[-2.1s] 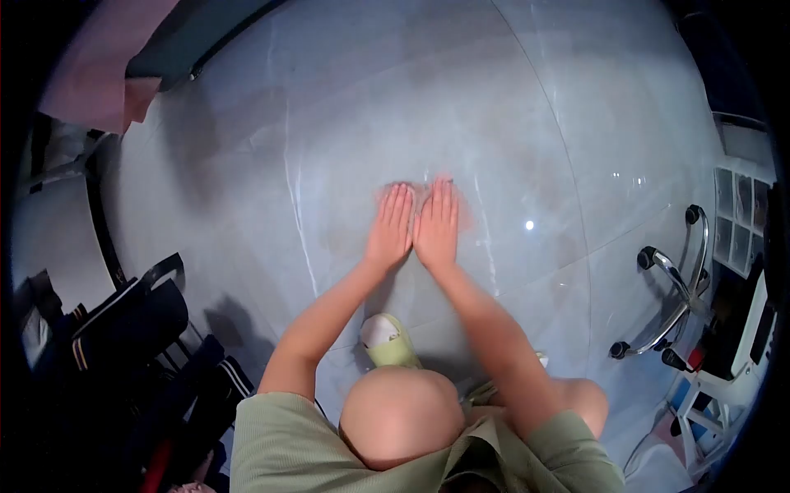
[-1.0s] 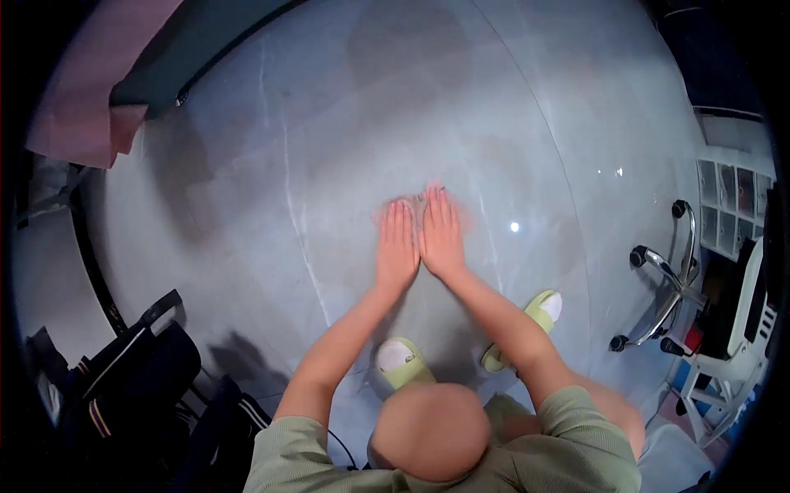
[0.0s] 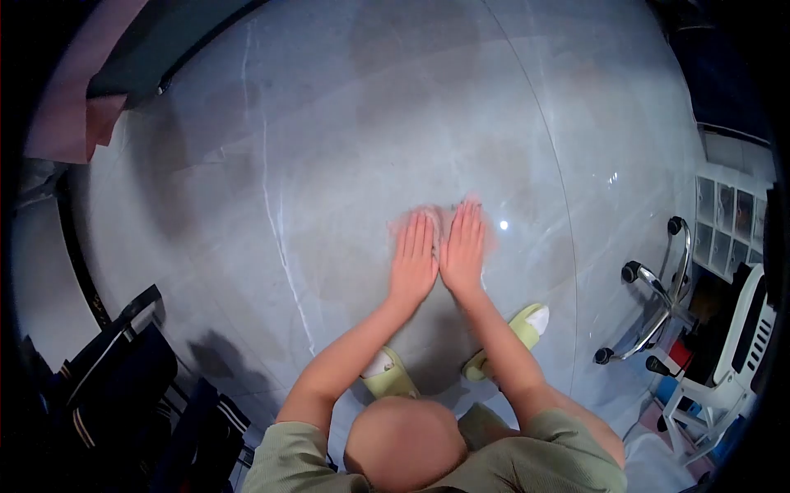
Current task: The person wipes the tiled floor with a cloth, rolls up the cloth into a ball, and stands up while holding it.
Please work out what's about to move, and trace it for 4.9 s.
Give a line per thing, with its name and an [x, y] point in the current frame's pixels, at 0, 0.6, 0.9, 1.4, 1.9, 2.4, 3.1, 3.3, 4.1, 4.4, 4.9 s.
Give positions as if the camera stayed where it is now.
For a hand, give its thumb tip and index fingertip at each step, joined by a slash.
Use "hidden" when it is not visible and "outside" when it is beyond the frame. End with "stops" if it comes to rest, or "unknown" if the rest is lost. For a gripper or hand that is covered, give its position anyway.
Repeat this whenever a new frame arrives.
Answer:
pale pink cleaning cloth: [442, 227] [390, 196] [336, 218] [318, 234] [316, 241] [303, 236] [312, 243] [327, 253] [335, 247] [275, 211] [259, 209]
left hand: [433, 257]/[426, 220] [403, 234]/[374, 209] [348, 248]/[311, 230] [325, 253]/[300, 226] [313, 269]/[285, 247] [308, 255]/[292, 237] [312, 255]/[304, 247] [324, 264]/[317, 254] [320, 258]/[319, 243] [263, 232]/[257, 217] [257, 223]/[252, 215]
right hand: [442, 240]/[460, 208] [405, 210]/[383, 165] [353, 232]/[329, 190] [334, 250]/[314, 234] [341, 254]/[329, 221] [319, 251]/[297, 221] [323, 243]/[318, 235] [334, 255]/[337, 246] [339, 244]/[343, 240] [286, 211]/[283, 199] [265, 215]/[252, 205]

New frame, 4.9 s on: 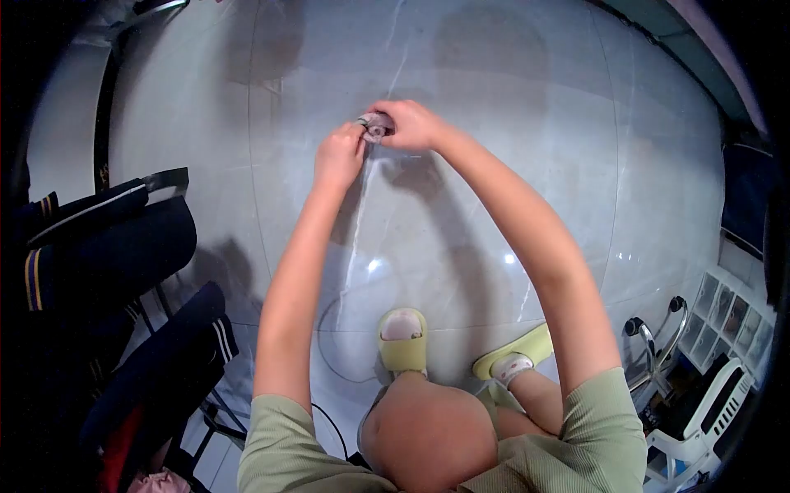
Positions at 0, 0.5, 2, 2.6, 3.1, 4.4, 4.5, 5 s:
pale pink cleaning cloth: [375, 127] [388, 125] [372, 163] [452, 186] [431, 201] [473, 192] [473, 191] [419, 227]
left hand: [362, 140]/[361, 130] [380, 127]/[379, 117] [363, 174]/[361, 165] [438, 182]/[445, 175] [419, 207]/[422, 194] [469, 243]/[454, 211] [465, 235]/[443, 203] [420, 240]/[407, 217]
right hand: [382, 134]/[373, 120] [403, 125]/[389, 119] [378, 151]/[368, 153] [467, 199]/[453, 178] [439, 209]/[434, 196] [482, 201]/[486, 199] [474, 197]/[481, 202] [421, 222]/[418, 228]

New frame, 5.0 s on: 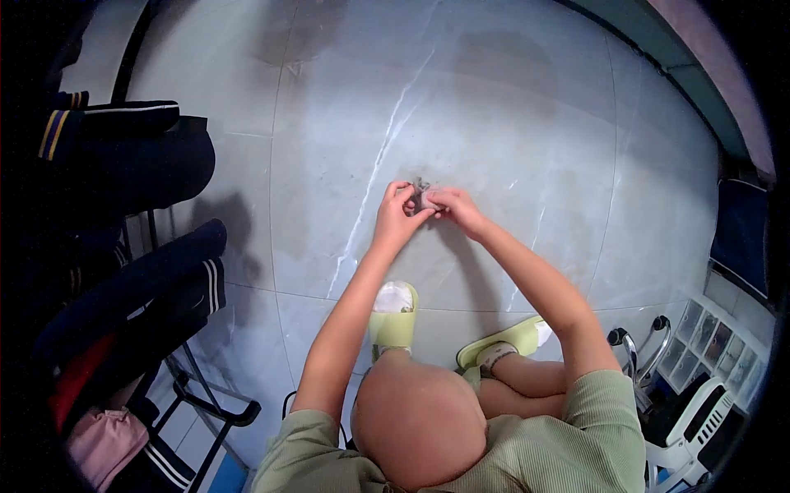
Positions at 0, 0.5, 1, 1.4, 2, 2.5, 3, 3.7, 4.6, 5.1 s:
pale pink cleaning cloth: [427, 198] [365, 208] [348, 197] [458, 170] [369, 151] [478, 152] [332, 158] [459, 113] [470, 91] [450, 107]
left hand: [426, 212]/[417, 188] [355, 216]/[348, 199] [342, 198]/[340, 188] [454, 175]/[457, 166] [364, 156]/[363, 146] [470, 155]/[475, 144] [326, 165]/[324, 153] [453, 117]/[459, 107] [465, 94]/[472, 86] [442, 107]/[446, 96]
right hand: [430, 193]/[426, 200] [355, 211]/[368, 206] [352, 202]/[344, 181] [458, 180]/[460, 161] [374, 161]/[370, 142] [475, 161]/[479, 146] [340, 166]/[332, 147] [460, 124]/[461, 109] [471, 100]/[471, 88] [453, 116]/[457, 97]

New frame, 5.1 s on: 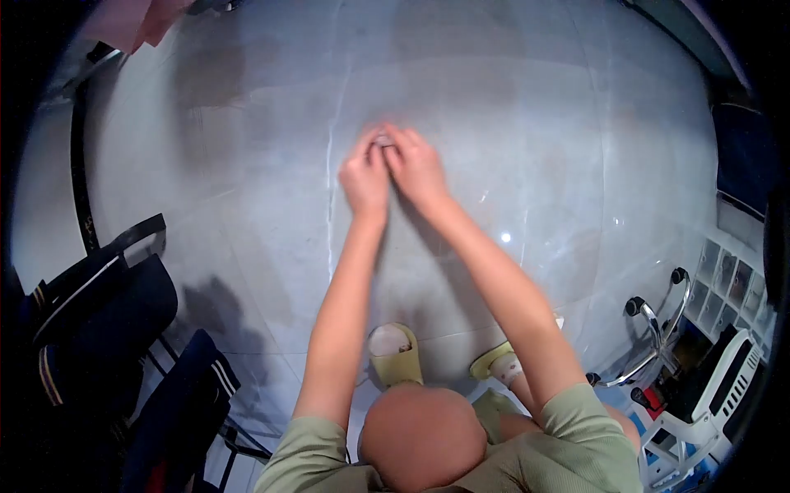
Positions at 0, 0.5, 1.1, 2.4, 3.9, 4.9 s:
pale pink cleaning cloth: [383, 141] [422, 145] [441, 231] [485, 146] [519, 143] [557, 130]
left hand: [373, 144]/[374, 128] [417, 151]/[417, 140] [434, 231]/[432, 223] [473, 147]/[474, 138] [506, 148]/[506, 138] [549, 137]/[550, 133]
right hand: [390, 149]/[387, 124] [426, 154]/[425, 132] [445, 234]/[437, 213] [489, 149]/[488, 136] [523, 147]/[519, 131] [562, 131]/[559, 121]

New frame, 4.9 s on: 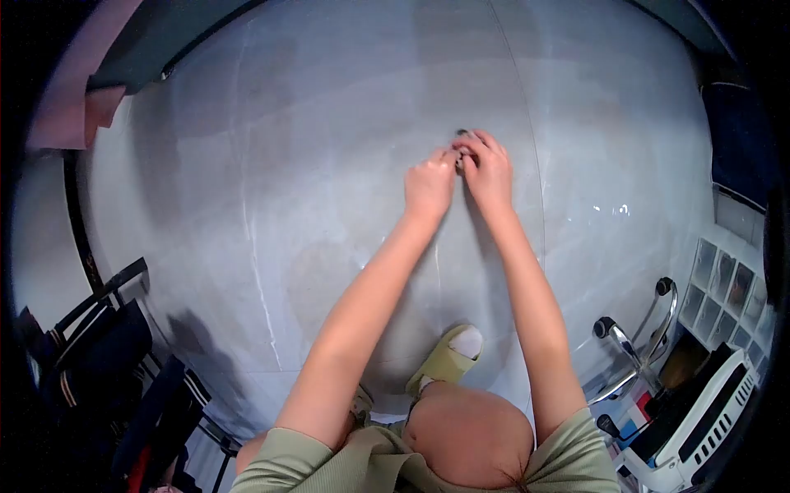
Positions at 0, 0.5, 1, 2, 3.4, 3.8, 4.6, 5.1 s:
pale pink cleaning cloth: [460, 154] [332, 158] [393, 204] [318, 210] [352, 222] [354, 199] hidden hidden
left hand: [451, 164]/[453, 158] [340, 177]/[337, 172] [384, 220]/[383, 215] [301, 215]/[297, 211] [357, 260]/[321, 221] [347, 214]/[330, 191] unknown
right hand: [468, 154]/[462, 143] [342, 161]/[334, 163] [406, 195]/[392, 194] [333, 204]/[318, 212] [356, 203]/[337, 207] [356, 180]/[343, 182] unknown

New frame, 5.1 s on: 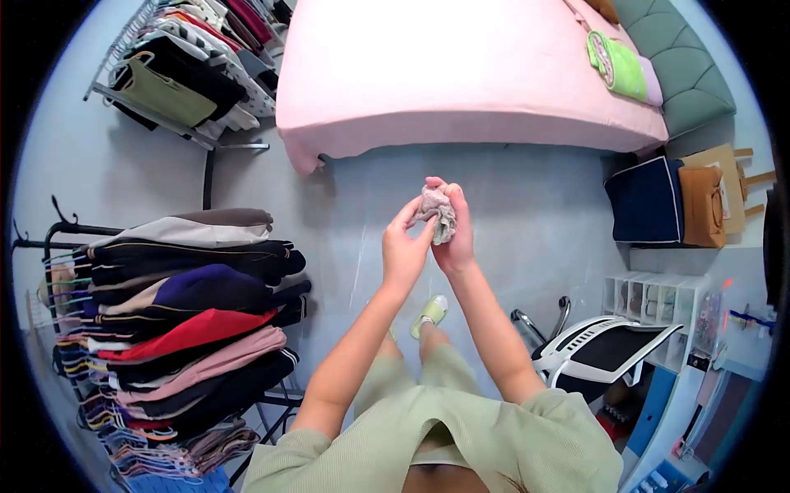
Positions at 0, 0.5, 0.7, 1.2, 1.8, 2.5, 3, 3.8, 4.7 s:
pale pink cleaning cloth: [437, 213] [357, 211] [270, 192] [173, 136] [175, 59] [172, 25] outside outside outside
left hand: [436, 218]/[426, 195] [358, 218]/[346, 189] [275, 198]/[265, 176] [172, 141]/[171, 130] [175, 62]/[175, 60] [171, 27]/[173, 26] outside outside outside
right hand: [458, 188]/[444, 194] [371, 178]/[356, 186] [273, 157]/[258, 167] [172, 111]/[170, 116] [178, 45]/[171, 54] [177, 14]/[172, 19] outside outside outside

